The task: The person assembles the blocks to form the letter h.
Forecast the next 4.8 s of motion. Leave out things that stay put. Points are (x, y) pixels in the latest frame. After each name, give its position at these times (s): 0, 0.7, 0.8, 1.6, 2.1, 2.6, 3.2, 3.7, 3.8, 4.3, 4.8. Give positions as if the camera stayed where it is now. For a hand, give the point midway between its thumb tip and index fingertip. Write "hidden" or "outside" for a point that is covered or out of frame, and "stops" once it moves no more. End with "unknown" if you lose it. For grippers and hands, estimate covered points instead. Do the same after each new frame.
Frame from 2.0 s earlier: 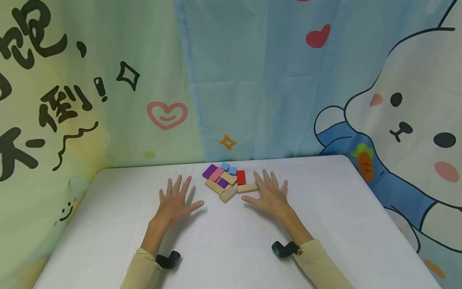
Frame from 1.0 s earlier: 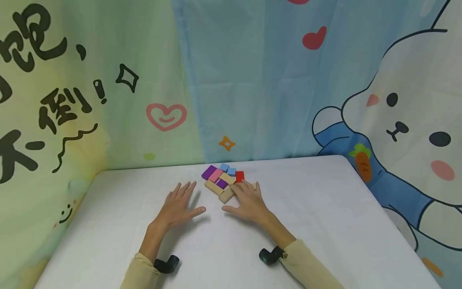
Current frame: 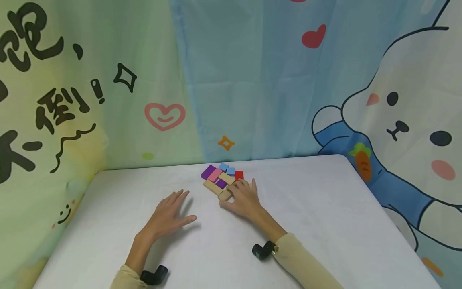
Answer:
plain wooden block: (225, 194) (225, 194) (226, 194) (223, 195) (212, 204) (199, 215) (191, 231) (185, 243) stops
left hand: (199, 202) (197, 204) (197, 204) (195, 209) (189, 213) (186, 215) (185, 224) (184, 218) (184, 219) (189, 226) (191, 233)
right hand: (229, 193) (230, 193) (232, 192) (228, 193) (216, 202) (204, 215) (197, 229) (191, 241) (191, 241) (197, 232) (209, 219)

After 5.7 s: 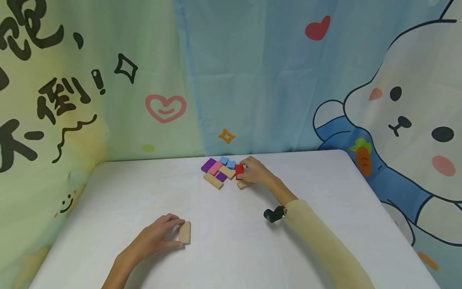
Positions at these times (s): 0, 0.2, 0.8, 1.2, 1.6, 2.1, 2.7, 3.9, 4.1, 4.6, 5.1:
red block: (239, 171) (239, 171) (239, 171) (240, 172) (239, 171) (218, 176) (190, 206) (186, 212) stops
right hand: (244, 169) (243, 170) (243, 171) (243, 171) (244, 170) (222, 175) (195, 205) (192, 210) stops

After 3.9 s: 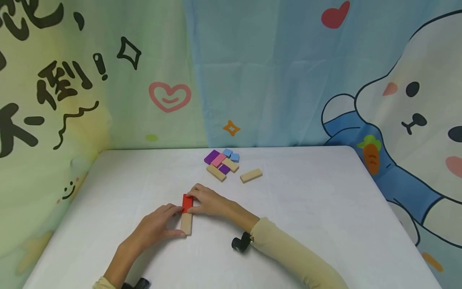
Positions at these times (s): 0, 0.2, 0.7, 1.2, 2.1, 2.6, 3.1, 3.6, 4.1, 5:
right hand: (194, 202) (194, 202) (195, 203) (195, 203) (195, 203) (195, 203) (237, 173) (235, 166) (234, 165) (241, 173)

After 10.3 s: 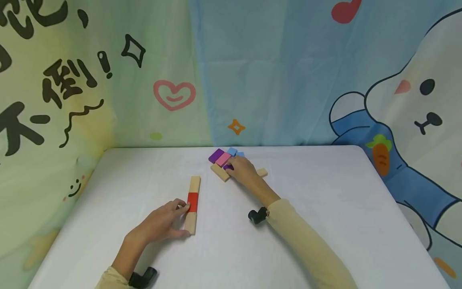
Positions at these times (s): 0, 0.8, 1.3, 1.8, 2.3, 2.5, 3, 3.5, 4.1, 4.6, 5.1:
small purple square block: (227, 167) (230, 163) (200, 168) (197, 172) stops
right hand: (233, 167) (235, 163) (208, 167) (204, 170) (203, 171) (203, 171) (202, 171) (210, 159) (225, 154) stops

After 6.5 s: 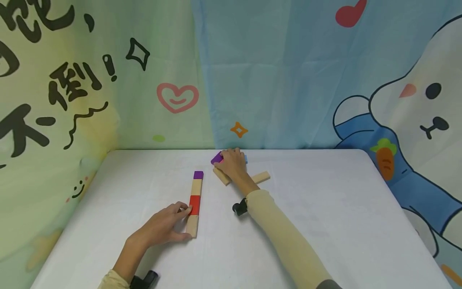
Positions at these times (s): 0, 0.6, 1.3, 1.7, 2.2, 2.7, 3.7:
long purple block: (217, 158) (217, 158) (215, 155) (203, 158) (199, 162) stops
right hand: (224, 158) (224, 158) (221, 155) (210, 159) (207, 163) (207, 165) (251, 162)

